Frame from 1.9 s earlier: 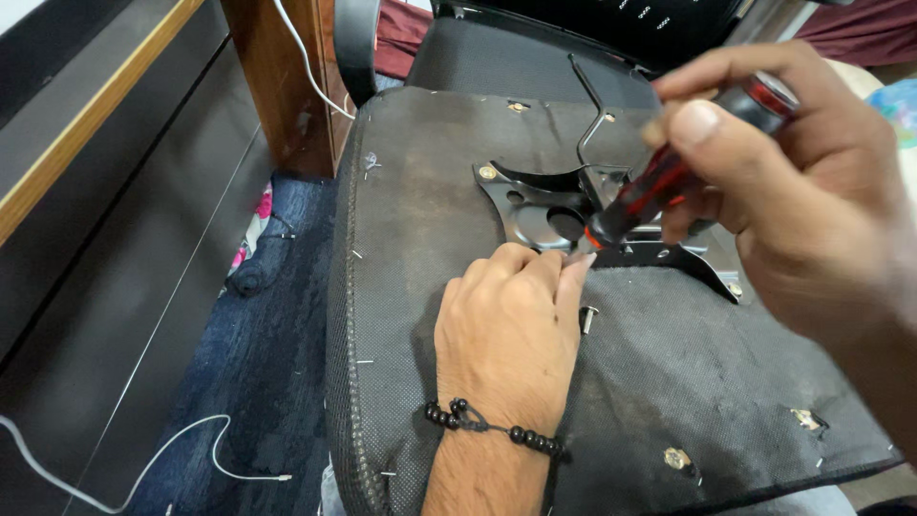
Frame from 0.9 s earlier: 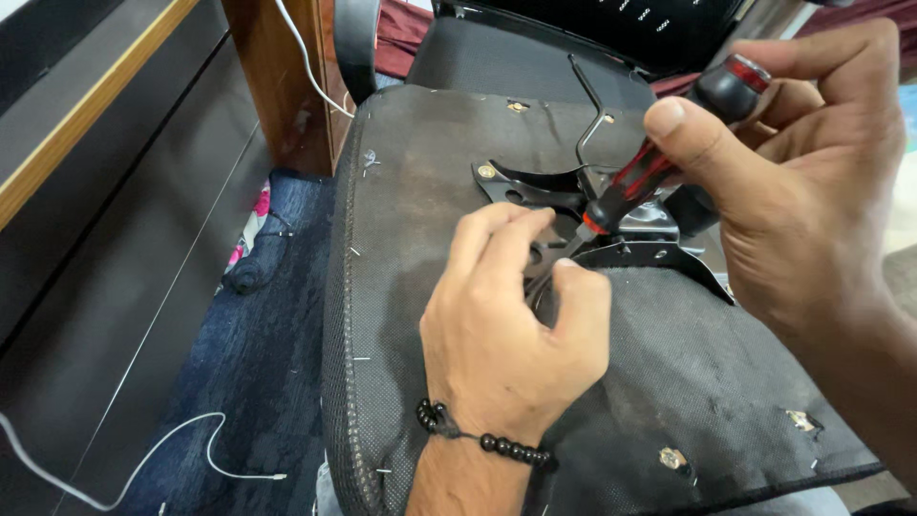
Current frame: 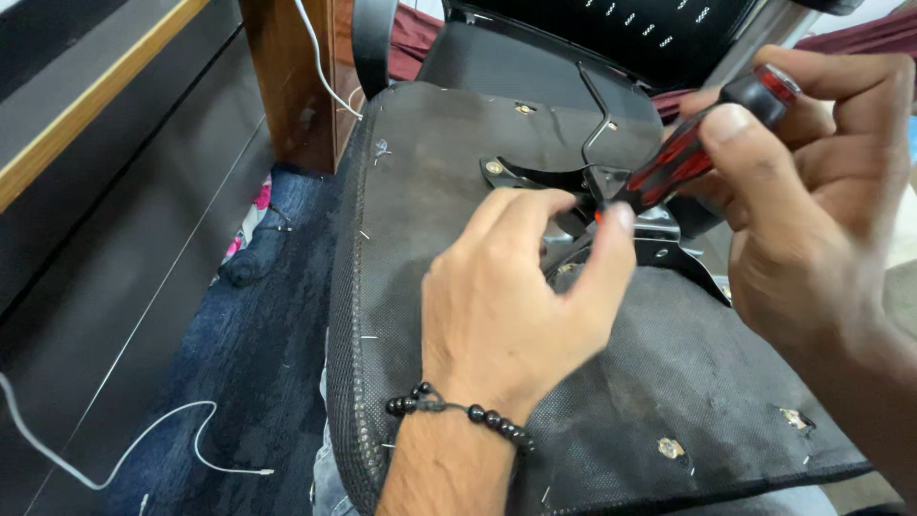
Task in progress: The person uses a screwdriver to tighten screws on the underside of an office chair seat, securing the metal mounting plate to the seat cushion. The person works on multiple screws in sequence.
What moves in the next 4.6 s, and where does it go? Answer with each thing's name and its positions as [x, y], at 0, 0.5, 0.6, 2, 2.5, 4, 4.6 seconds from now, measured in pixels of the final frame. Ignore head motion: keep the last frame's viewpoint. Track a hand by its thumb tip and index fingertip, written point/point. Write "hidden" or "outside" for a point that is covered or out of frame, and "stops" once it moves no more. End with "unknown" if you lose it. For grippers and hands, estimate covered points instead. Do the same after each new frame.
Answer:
red and black screwdriver: [662, 175] [656, 200] [652, 197] [707, 243] [683, 204] [797, 311] [741, 345]
left hand: [626, 214]/[574, 202] [638, 272]/[595, 252] [638, 270]/[594, 263] [547, 253]/[558, 243] [531, 250]/[537, 238] [604, 304]/[562, 254] [578, 294]/[578, 294]
right hand: [725, 121]/[773, 71] [676, 128]/[747, 81] [682, 136]/[735, 90] [881, 178]/[838, 186] [812, 128]/[781, 64] [915, 321]/[868, 315] [835, 354]/[772, 360]

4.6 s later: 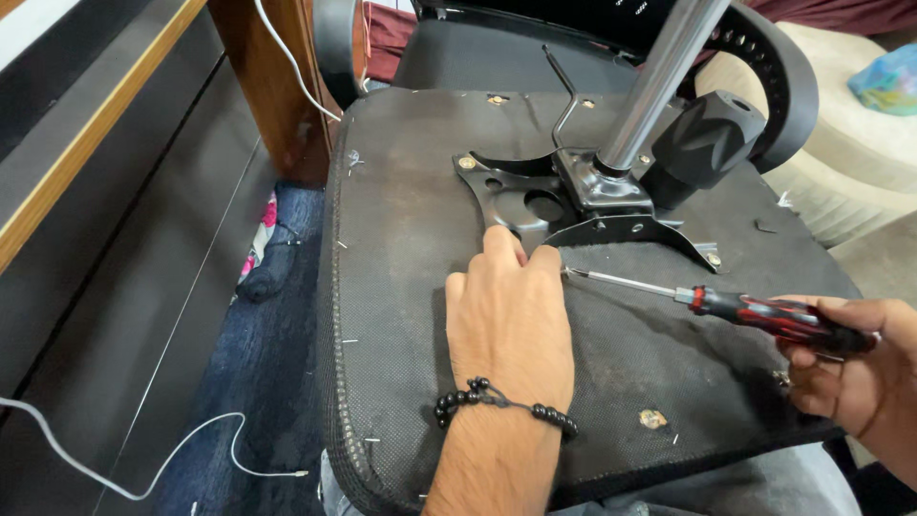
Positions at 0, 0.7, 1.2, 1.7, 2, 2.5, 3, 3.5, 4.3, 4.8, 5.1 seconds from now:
red and black screwdriver: [734, 308] [778, 307] [810, 271] [856, 219] [853, 203] [850, 188] [838, 182] [853, 185] [873, 174] [846, 167] [854, 190]
left hand: [546, 279]/[548, 279] [546, 267]/[549, 261] [721, 274]/[710, 263] [708, 240]/[714, 234] [711, 239]/[721, 234] [711, 241]/[718, 247] [721, 245]/[718, 243] [739, 240]/[719, 243] [752, 234]/[732, 234] [757, 240]/[747, 201] [767, 227]/[759, 223]
right hand: [828, 308]/[766, 320] [872, 312]/[817, 322] unknown

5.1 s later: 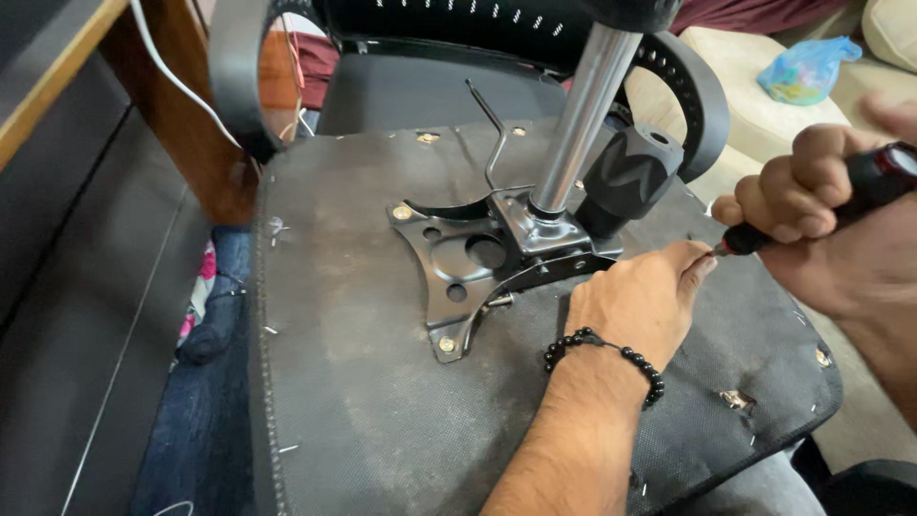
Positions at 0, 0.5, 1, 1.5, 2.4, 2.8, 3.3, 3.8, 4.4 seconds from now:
red and black screwdriver: [791, 218] [776, 200] [800, 198] [780, 199] [773, 184] [770, 178] [777, 182] [764, 184] [769, 199]
left hand: [710, 261]/[704, 253] [707, 258]/[694, 250] [791, 223]/[761, 209] [785, 221]/[724, 193] [685, 267]/[688, 242] [681, 272]/[684, 252] [684, 275]/[683, 256] [683, 275]/[683, 260] [688, 286]/[684, 261]
right hand: [875, 122]/[843, 206] [901, 91]/[861, 139] [861, 104]/[837, 162] [889, 121]/[841, 162] unknown

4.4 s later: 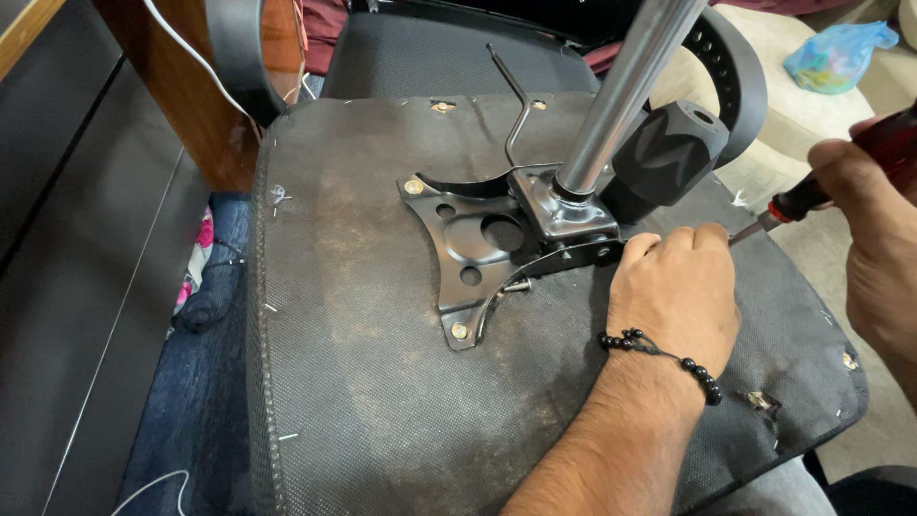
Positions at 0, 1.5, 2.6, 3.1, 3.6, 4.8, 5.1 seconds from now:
red and black screwdriver: [811, 193] [809, 191] [811, 192] [815, 175] [808, 187] [833, 184] [812, 184]
left hand: [716, 284]/[712, 257] [712, 272]/[711, 256] [709, 265]/[710, 260] [712, 270]/[711, 257] [710, 275]/[708, 261] stops
right hand: [836, 157]/[847, 141] outside/[883, 125] [916, 110]/[913, 131] [912, 105]/[903, 114] [906, 83]/[891, 111] outside/[897, 133] outside/[866, 148]

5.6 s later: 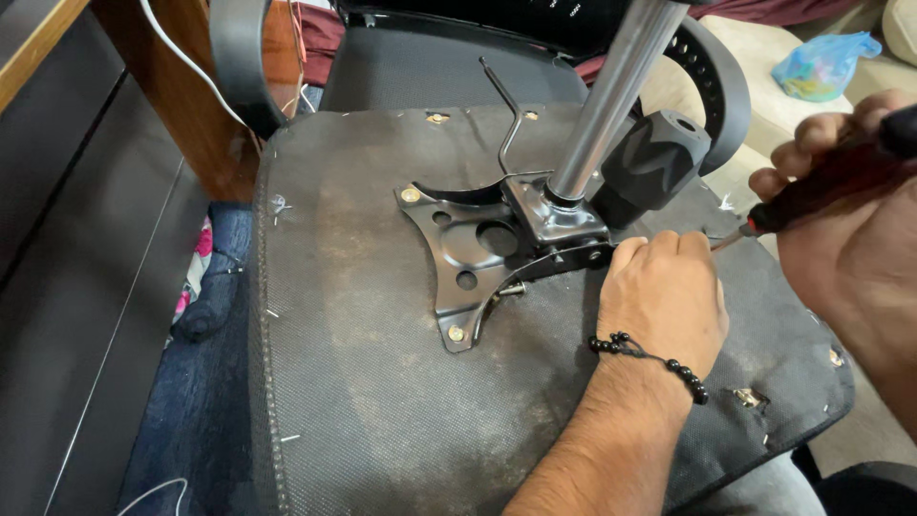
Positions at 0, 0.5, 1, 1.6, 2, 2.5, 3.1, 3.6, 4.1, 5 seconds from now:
red and black screwdriver: [797, 201] [804, 198] [820, 214] [809, 204] [809, 205] [810, 204] [809, 205] [806, 190] [823, 204] [809, 190]
right hand: [906, 119]/[860, 158] [910, 134]/[855, 170] [916, 147]/[888, 156] [907, 138]/[865, 154] [908, 135]/[858, 156] [913, 134]/[857, 156] outside/[851, 164] outside/[875, 152] outside/[915, 145] outside/[881, 153]

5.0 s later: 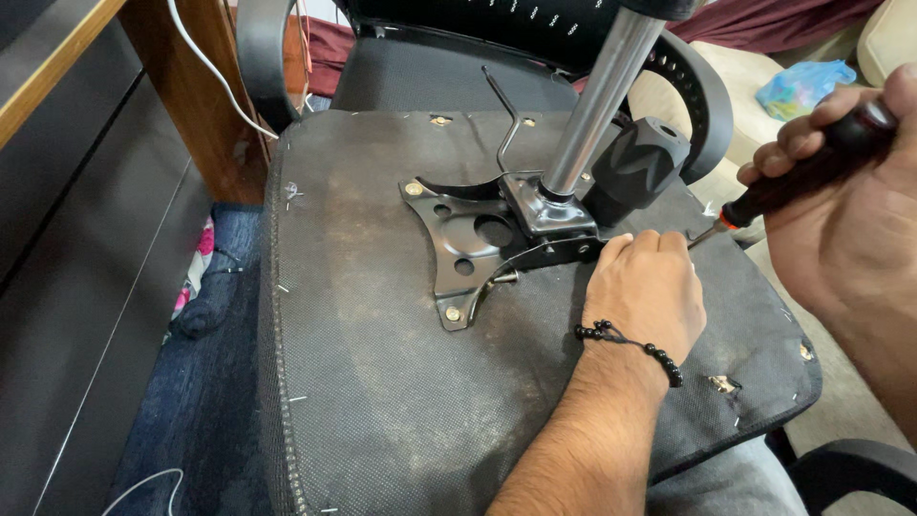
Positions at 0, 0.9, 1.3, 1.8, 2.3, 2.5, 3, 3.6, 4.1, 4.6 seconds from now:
red and black screwdriver: [774, 189] [770, 189] [769, 192] [764, 199] [761, 202] [756, 180] [761, 185] [761, 185] [770, 184] [777, 194]
right hand: [907, 106]/[833, 156] [885, 120]/[822, 151] [892, 129]/[823, 162] [849, 117]/[810, 183] [834, 149]/[792, 178] [849, 120]/[797, 129] [824, 110]/[806, 134] [803, 100]/[797, 130] [836, 135]/[805, 136] [868, 91]/[820, 139]

